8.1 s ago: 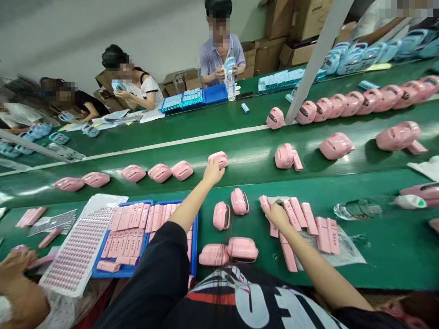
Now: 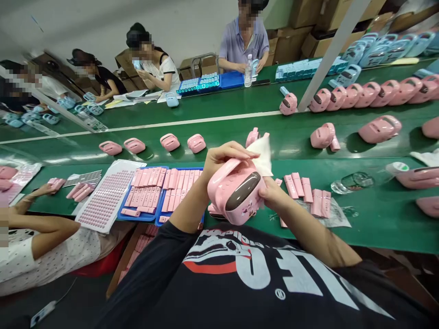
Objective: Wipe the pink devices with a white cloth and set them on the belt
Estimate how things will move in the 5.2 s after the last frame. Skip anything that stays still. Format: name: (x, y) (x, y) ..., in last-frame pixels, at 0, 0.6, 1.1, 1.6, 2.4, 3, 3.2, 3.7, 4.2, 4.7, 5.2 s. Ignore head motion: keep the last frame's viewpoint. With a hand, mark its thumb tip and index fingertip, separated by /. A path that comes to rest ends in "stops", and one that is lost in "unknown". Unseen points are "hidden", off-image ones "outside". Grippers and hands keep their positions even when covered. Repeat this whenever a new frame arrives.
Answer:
white cloth: (261, 154) (282, 167) (281, 155) (289, 139) (296, 148) (304, 156) (293, 157) (290, 158) (277, 163) (255, 171) (276, 157)
pink speaker with handle: (237, 190) (245, 170) (247, 162) (255, 164) (255, 160) (259, 160) (257, 161) (257, 167) (252, 167) (244, 162) (243, 162)
left hand: (248, 169)/(248, 160) (252, 194)/(238, 157) (253, 180)/(241, 149) (256, 190)/(245, 150) (252, 187)/(241, 146) (257, 186)/(243, 148) (254, 181)/(244, 150) (246, 184)/(244, 158) (255, 189)/(241, 157) (251, 185)/(238, 155) (246, 183)/(230, 148)
right hand: (257, 188)/(238, 170) (258, 183)/(255, 161) (260, 172)/(254, 145) (261, 185)/(263, 142) (270, 180)/(270, 144) (282, 173)/(273, 142) (279, 163)/(264, 146) (270, 179)/(258, 161) (261, 167)/(253, 160) (246, 182)/(240, 158) (279, 158)/(271, 140)

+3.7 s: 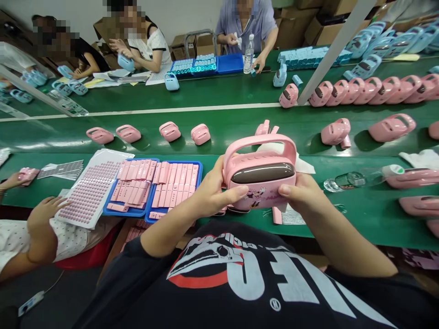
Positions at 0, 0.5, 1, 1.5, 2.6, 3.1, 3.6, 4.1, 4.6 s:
white cloth: (299, 164) (280, 165) (256, 174) (279, 158) (277, 159) (267, 135) (237, 171) (272, 180) (271, 205)
pink speaker with handle: (260, 172) (253, 169) (243, 162) (242, 162) (233, 165) (245, 160) (235, 156) (220, 137) (227, 135)
small pink microphone: hidden hidden hidden (267, 191) (267, 191) (267, 191) (267, 191) (267, 191) (266, 177)
left hand: (248, 193)/(244, 160) (254, 194)/(240, 156) (250, 188)/(236, 153) (244, 185)/(228, 145) (231, 162)/(212, 144) (231, 157)/(244, 161) (232, 156)/(243, 161) (219, 139)/(218, 138) (227, 135)/(222, 133)
right hand: (275, 188)/(260, 163) (262, 169)/(253, 159) (245, 186)/(240, 158) (283, 160)/(276, 138) (277, 161)/(265, 145) (265, 145)/(253, 138) (239, 173)/(228, 165) (268, 169)/(268, 168) (264, 188)/(264, 182)

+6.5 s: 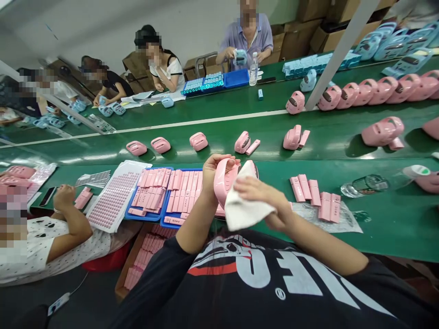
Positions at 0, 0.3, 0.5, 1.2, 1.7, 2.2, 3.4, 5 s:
white cloth: (245, 205) (254, 206) (254, 205) (253, 232) (269, 198) (266, 209) (260, 189) (245, 195)
pink speaker with handle: (228, 183) (238, 199) (239, 199) (247, 193) (250, 182) (255, 176) hidden (242, 172)
left hand: (235, 159)/(229, 159) (246, 169)/(237, 167) (246, 173)/(237, 169) (248, 168)/(247, 153) (258, 199)/(241, 173) (265, 202)/(243, 169) unknown
right hand: (258, 202)/(240, 190) (270, 207)/(248, 197) (269, 222)/(255, 205) (270, 196)/(248, 182) (280, 177)/(263, 171) (282, 165)/(267, 165) (258, 200)/(248, 183) (242, 198)/(232, 193)

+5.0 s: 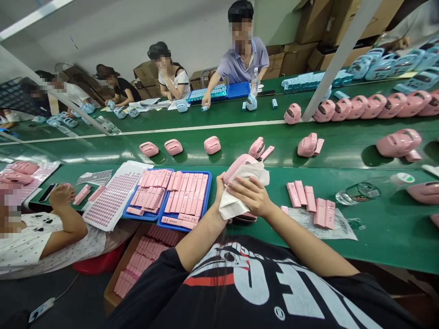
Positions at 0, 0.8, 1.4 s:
white cloth: (241, 192) (265, 167) (260, 181)
left hand: (229, 171)/(248, 175) (228, 171)/(245, 170) (232, 161)/(236, 161)
right hand: (239, 195)/(229, 189) (271, 165)/(251, 161) (255, 160)/(251, 167)

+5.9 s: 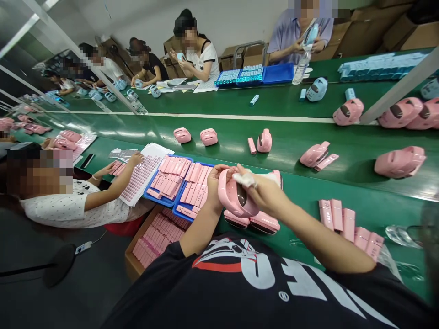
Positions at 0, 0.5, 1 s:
white cloth: (254, 180) (254, 228) (304, 219)
pink speaker with handle: (237, 193) (247, 207) (262, 226)
right hand: (245, 186)/(234, 175) (254, 248)/(238, 234) (284, 240)/(273, 212)

